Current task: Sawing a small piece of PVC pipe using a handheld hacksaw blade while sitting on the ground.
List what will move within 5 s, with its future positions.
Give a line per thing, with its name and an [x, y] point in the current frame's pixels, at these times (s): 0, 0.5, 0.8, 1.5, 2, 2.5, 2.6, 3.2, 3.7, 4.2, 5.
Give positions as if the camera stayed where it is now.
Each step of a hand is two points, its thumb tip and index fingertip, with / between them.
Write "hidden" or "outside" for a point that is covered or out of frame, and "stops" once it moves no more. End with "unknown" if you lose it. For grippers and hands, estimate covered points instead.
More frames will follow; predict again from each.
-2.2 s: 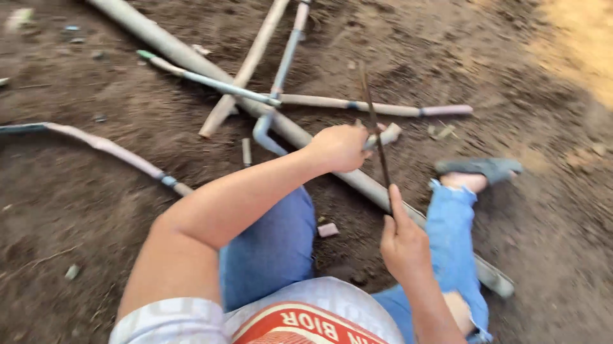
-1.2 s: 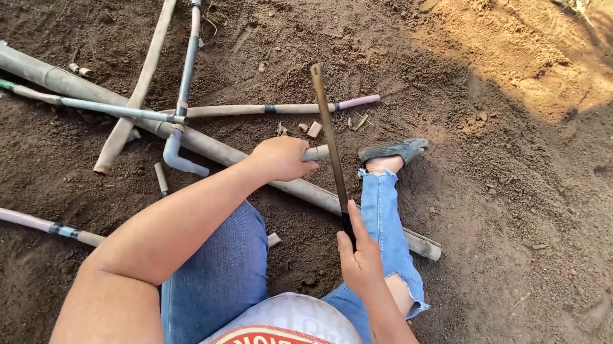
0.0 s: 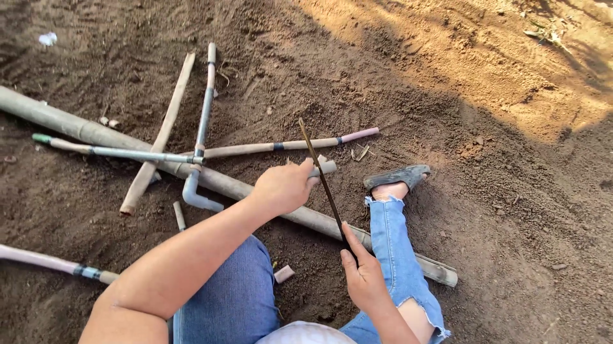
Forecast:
hacksaw blade: [324, 183] [326, 174] [325, 180] [316, 174] [317, 173] [319, 170] [316, 173] [315, 179] [304, 187] [297, 202] [315, 173]
short grey PVC pipe piece: [315, 171] [321, 168] [314, 164] [304, 160] [307, 156] [316, 173] [306, 160] [308, 163] [297, 187] [294, 208] [310, 174]
left hand: [312, 178]/[302, 173] [317, 177]/[312, 165] [312, 171]/[300, 171] [303, 166]/[290, 165] [300, 166]/[289, 163] [310, 183]/[302, 179] [304, 174]/[295, 171] [299, 171]/[291, 169] [292, 189]/[291, 188] [286, 214]/[291, 209] [309, 177]/[295, 180]
right hand: [345, 256]/[344, 225] [346, 247]/[345, 215] [346, 252]/[344, 220] [341, 248]/[339, 217] [337, 246]/[333, 217] [334, 246]/[334, 213] [333, 247]/[334, 214] [330, 248]/[329, 220] [322, 233]/[318, 209] [318, 244]/[313, 225] [328, 231]/[326, 210]

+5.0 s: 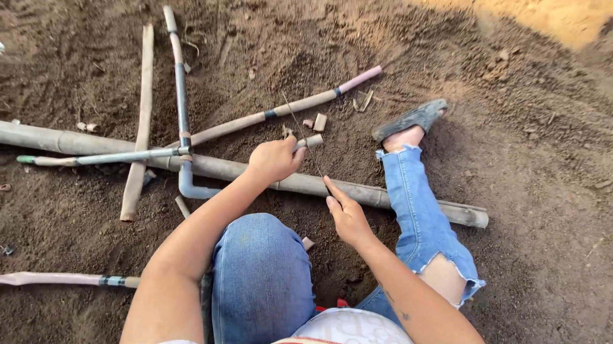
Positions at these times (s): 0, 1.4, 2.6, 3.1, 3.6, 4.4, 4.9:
hacksaw blade: [306, 143] [318, 158] [315, 162] [317, 160] [322, 166] [320, 137] [323, 136]
short grey PVC pipe piece: [302, 144] [284, 110] [289, 117] [296, 128] [307, 137] [315, 140] [319, 140]
left hand: [300, 149]/[287, 154] [287, 126]/[271, 132] [290, 125]/[274, 136] [292, 137]/[275, 142] [296, 140]/[283, 141] [300, 147]/[290, 146] [313, 151]/[301, 147]
right hand: [331, 203]/[325, 180] [357, 234]/[348, 213] [352, 225]/[345, 202] [346, 221]/[338, 198] [350, 219]/[343, 196] [352, 213]/[346, 192] [356, 213]/[350, 190]

